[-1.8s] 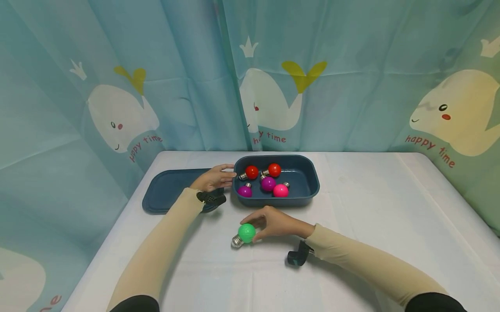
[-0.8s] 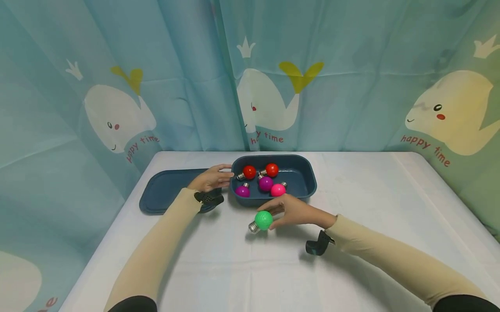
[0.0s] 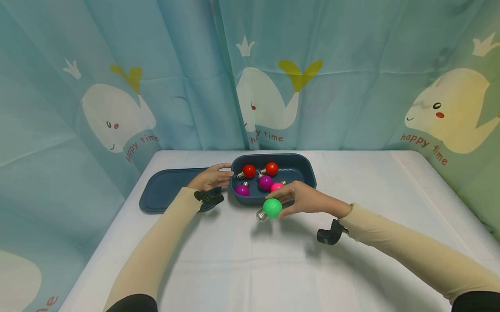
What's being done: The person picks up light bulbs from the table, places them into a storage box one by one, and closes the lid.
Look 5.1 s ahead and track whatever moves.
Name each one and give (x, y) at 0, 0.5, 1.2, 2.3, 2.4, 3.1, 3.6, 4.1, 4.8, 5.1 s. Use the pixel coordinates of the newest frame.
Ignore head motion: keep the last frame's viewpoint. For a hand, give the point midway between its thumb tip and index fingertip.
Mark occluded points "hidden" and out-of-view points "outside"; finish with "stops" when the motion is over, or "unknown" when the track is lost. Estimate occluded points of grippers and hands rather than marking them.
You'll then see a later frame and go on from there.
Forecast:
green light bulb: (272, 208) (280, 194) (288, 171) (287, 159) (287, 160) (284, 166) (285, 169) stops
right hand: (272, 210) (280, 196) (289, 173) (288, 160) (287, 161) (285, 166) (285, 169) (285, 171) stops

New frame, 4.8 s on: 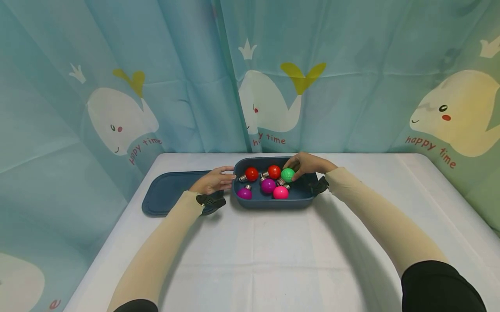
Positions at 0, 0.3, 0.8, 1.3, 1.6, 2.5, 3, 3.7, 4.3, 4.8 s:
left hand: (235, 173) (234, 173) (235, 174) (235, 173) (235, 173) (235, 173) (233, 174) (219, 168) (194, 169) (174, 173)
right hand: (288, 176) (288, 176) (286, 179) (285, 180) (286, 179) (286, 170) (288, 168) (272, 164) (247, 166) (228, 173)

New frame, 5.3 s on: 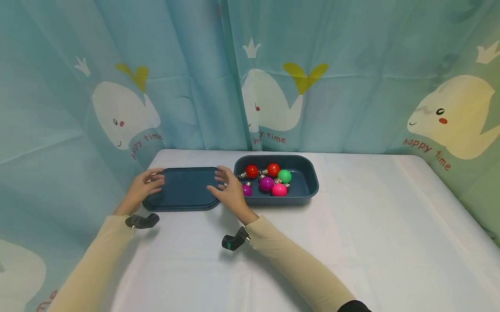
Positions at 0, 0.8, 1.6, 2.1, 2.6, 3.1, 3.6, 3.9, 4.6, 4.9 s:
blue storage box lid: (185, 188) (185, 188) (184, 188) (182, 191) (180, 193) (176, 197) (169, 193) (164, 189) (175, 173) (184, 164)
left hand: (162, 175) (149, 180) (143, 183) (141, 188) (139, 194) (132, 193) (124, 189) (119, 186) (129, 168) (136, 162)
right hand: (211, 177) (212, 184) (214, 185) (216, 186) (219, 191) (216, 190) (211, 187) (209, 181) (223, 162) (233, 160)

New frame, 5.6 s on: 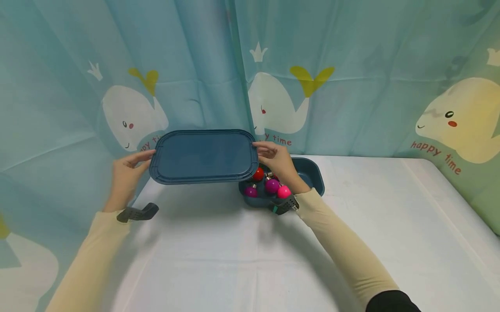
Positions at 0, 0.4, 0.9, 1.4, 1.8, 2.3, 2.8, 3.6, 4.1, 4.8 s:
blue storage box lid: (205, 156) (213, 147) (226, 137) (244, 141) (260, 150) (272, 160) (279, 168) (281, 174) stops
left hand: (154, 154) (164, 150) (177, 145) (195, 145) (212, 150) (226, 159) (234, 166) (239, 173) stops
right hand: (253, 150) (266, 140) (277, 136) (293, 137) (304, 143) (314, 154) (319, 166) (322, 172) (322, 174) (321, 176)

